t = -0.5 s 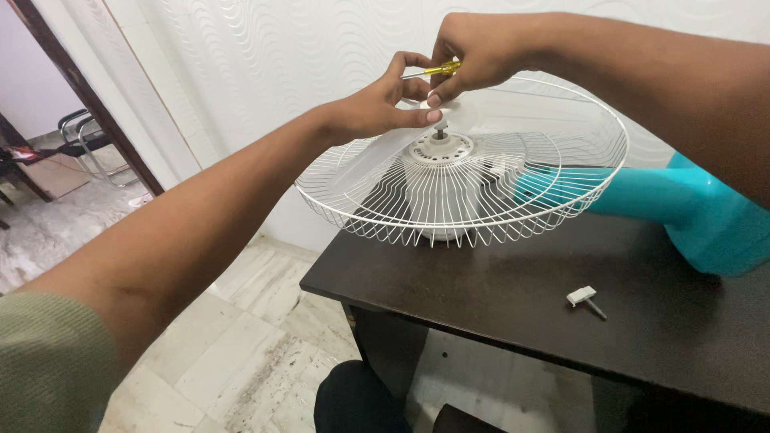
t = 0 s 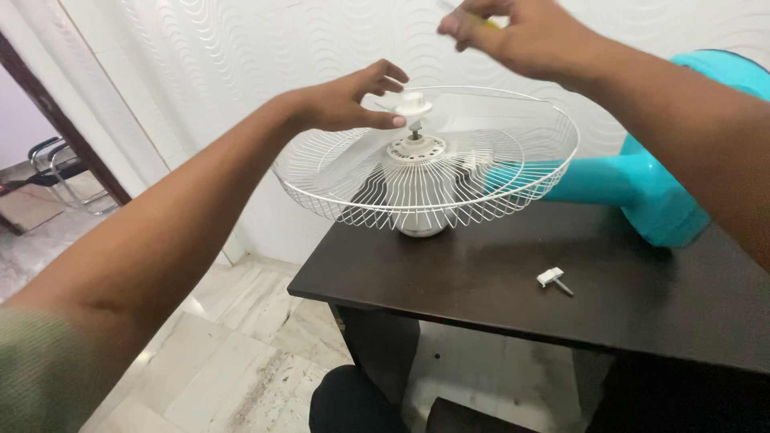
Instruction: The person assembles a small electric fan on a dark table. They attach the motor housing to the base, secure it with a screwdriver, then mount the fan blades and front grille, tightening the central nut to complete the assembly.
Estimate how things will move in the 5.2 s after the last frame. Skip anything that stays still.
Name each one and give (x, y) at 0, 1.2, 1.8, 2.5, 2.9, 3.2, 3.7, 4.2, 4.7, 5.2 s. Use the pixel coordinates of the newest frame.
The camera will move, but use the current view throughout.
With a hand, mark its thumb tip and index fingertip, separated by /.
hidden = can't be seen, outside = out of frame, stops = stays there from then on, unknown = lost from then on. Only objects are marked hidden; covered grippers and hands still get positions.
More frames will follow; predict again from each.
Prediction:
turquoise table fan with white grille: (481, 171) (478, 162) (477, 154) (485, 153) (484, 167) (492, 170) (487, 174) (494, 171) (497, 177) (497, 177)
yellow-handled screwdriver: (475, 19) hidden (721, 49) (751, 90) (769, 140) outside (721, 144) (677, 70) (536, 129) (532, 120)
small white knob with metal bolt: (553, 279) hidden hidden hidden hidden hidden hidden hidden (530, 123) (510, 136)
left hand: (402, 129)/(398, 79) (453, 194)/(394, 140) (440, 195)/(387, 164) (340, 162)/(365, 155) (314, 146)/(318, 150) (310, 142)/(322, 148) (315, 115)/(322, 122) (310, 110)/(322, 122) (308, 115)/(320, 127) (306, 116)/(320, 130)
right hand: (453, 34)/(452, 33) (683, 180)/(668, 174) (675, 87)/(738, 76) (689, 120)/(731, 149) (698, 151)/(722, 176) (693, 216)/(732, 237) (743, 247)/outside (631, 51)/(627, 70) (546, 118)/(540, 117) (529, 137)/(524, 133)

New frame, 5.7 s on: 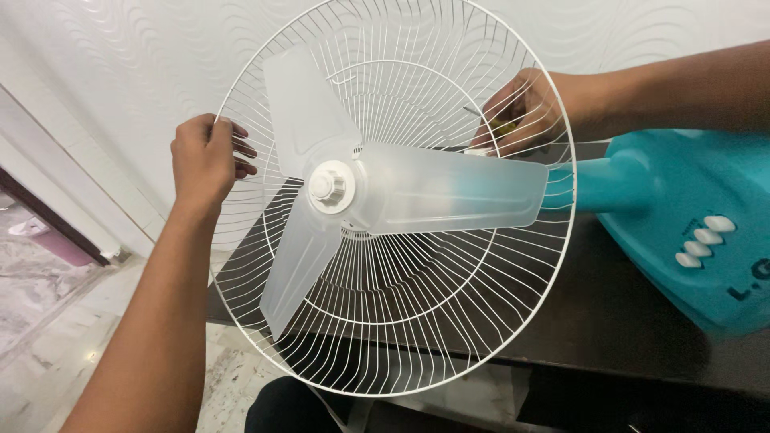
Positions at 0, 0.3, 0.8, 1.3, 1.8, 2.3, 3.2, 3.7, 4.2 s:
turquoise table fan with white grille: (463, 195) (464, 185) (469, 179) (481, 175) (480, 180) (494, 180) (500, 164) (509, 169) (509, 169)
yellow-handled screwdriver: (498, 126) (494, 121) (575, 110) (657, 155) (758, 211) outside outside outside outside
left hand: (222, 121)/(243, 139) (218, 121)/(240, 140) (218, 119)/(234, 126) (222, 129)/(225, 126) (225, 206)/(259, 201) (254, 187)/(277, 178) (268, 131)/(242, 114) (308, 150)/(362, 75) (376, 15)/(421, 32)
right hand: (486, 160)/(480, 149) (484, 146)/(477, 147) (548, 98)/(571, 119) (669, 157)/(709, 121) (691, 199)/(746, 183) (699, 129)/(758, 120) (704, 93)/outside outside (744, 196)/(741, 199)

